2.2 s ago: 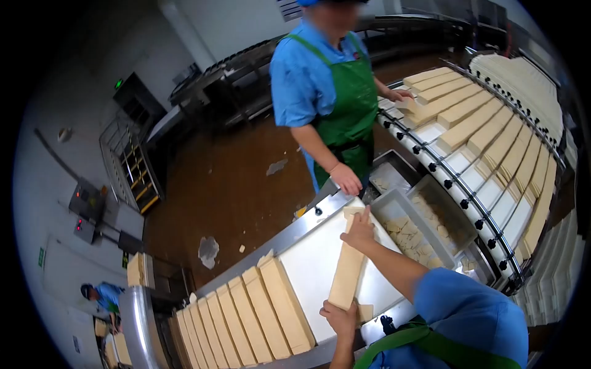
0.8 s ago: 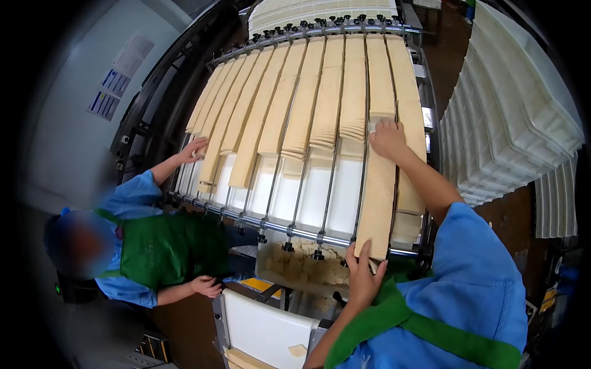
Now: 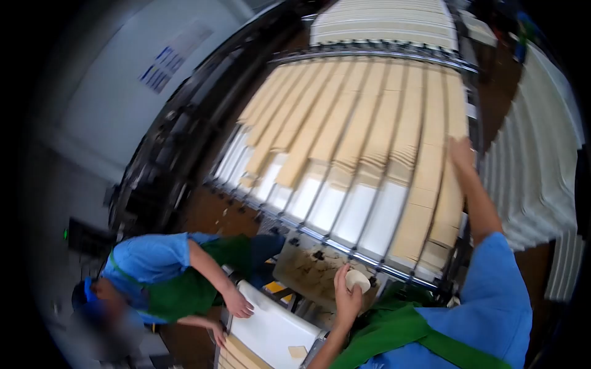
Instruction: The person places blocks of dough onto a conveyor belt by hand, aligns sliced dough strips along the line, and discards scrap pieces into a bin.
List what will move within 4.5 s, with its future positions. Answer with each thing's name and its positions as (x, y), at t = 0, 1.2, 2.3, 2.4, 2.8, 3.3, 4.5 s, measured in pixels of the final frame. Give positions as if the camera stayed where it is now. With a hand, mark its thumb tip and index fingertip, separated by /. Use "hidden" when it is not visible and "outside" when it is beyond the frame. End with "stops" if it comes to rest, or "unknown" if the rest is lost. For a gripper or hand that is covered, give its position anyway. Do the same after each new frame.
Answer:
long dough block: outside outside (242, 367) (245, 364) (254, 331) (353, 269) (378, 204)
small dough scrap: (357, 280) outside (305, 356) stops
left hand: (356, 284)/(346, 265) outside outside outside (280, 353)/(261, 353) (345, 313)/(320, 293) (347, 277)/(338, 258)
right hand: (450, 137)/(464, 139) (297, 325)/(298, 324) (228, 355)/(223, 342) (229, 349)/(225, 335) (248, 306)/(255, 286) (378, 201)/(393, 194) (365, 255)/(353, 243)

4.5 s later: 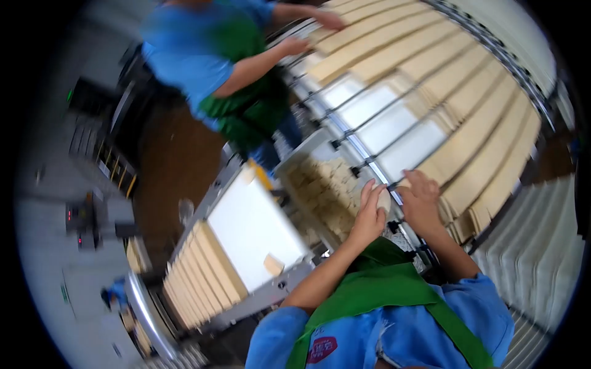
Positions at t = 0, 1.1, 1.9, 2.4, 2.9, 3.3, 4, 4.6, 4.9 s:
long dough block: (222, 261) (232, 250) (270, 221) (325, 144) (344, 113) (359, 103) (381, 95) (372, 99) (372, 98)
left hand: (379, 210)/(383, 185) (243, 284)/(228, 288) (266, 267)/(244, 258) (297, 190)/(270, 174) (312, 146)/(299, 126) (330, 135)/(321, 116) (307, 199)/(299, 182) (308, 254)/(301, 246) (306, 255)/(302, 248)
right hand: (407, 198)/(404, 179) (210, 241)/(206, 225) (248, 200)/(264, 177) (361, 101)/(385, 98) (385, 78)/(396, 82) (396, 76)/(406, 75) (335, 129)/(333, 122) (333, 128)/(331, 122) (336, 123)/(336, 117)

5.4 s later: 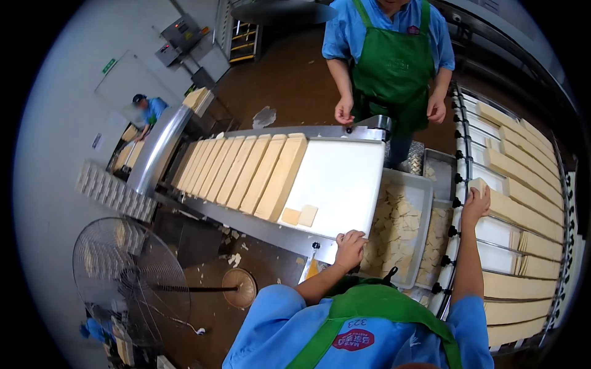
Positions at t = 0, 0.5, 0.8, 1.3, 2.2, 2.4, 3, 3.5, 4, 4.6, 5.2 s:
long dough block: (264, 173) (264, 173) (264, 173) (264, 173) (267, 165) (265, 163) (268, 163) (358, 180) (481, 244) (506, 257) (493, 259)
left hand: (361, 246)/(366, 242) (361, 248)/(366, 244) (362, 246)/(365, 243) (361, 251)/(366, 248) (274, 202)/(255, 198) (275, 205)/(255, 198) (278, 210)/(260, 198) (328, 215)/(322, 193) (440, 251)/(454, 227) (469, 265)/(481, 246) (458, 249)/(469, 238)
right hand: (471, 193)/(473, 188) (472, 195)/(474, 189) (471, 195)/(475, 187) (473, 193)/(474, 189) (378, 197)/(375, 191) (329, 180)/(336, 168) (286, 150)/(300, 141) (381, 170)/(406, 172) (505, 254)/(504, 264) (523, 261)/(523, 267) (520, 253)/(527, 261)

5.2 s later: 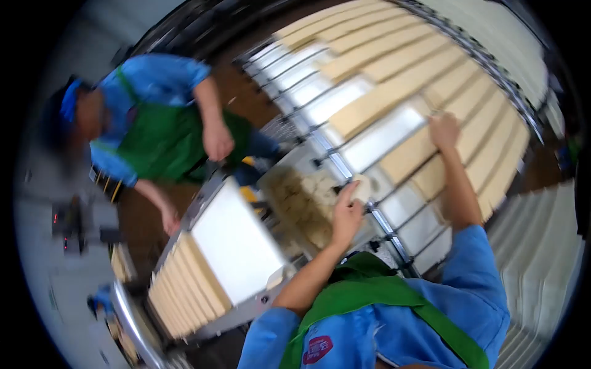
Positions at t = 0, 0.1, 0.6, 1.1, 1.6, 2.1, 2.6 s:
long dough block: (202, 279) (202, 279) (202, 279) (216, 262) (227, 262) (248, 259) (262, 251)
small dough scrap: (363, 188) (337, 198) (276, 277) hidden hidden hidden hidden
torn dough end slices: hidden hidden hidden hidden hidden (204, 262) (230, 237)
left hand: (355, 200)/(354, 181) (337, 213)/(333, 195) (263, 271)/(261, 267) (218, 308)/(209, 314) (221, 304)/(205, 307) (224, 301)/(207, 294) (235, 289)/(211, 280)
right hand: (431, 117)/(446, 113) (426, 120)/(437, 114) (324, 203)/(323, 199) (226, 303)/(225, 300) (198, 288)/(192, 273) (205, 275)/(211, 263) (238, 245)/(242, 233)

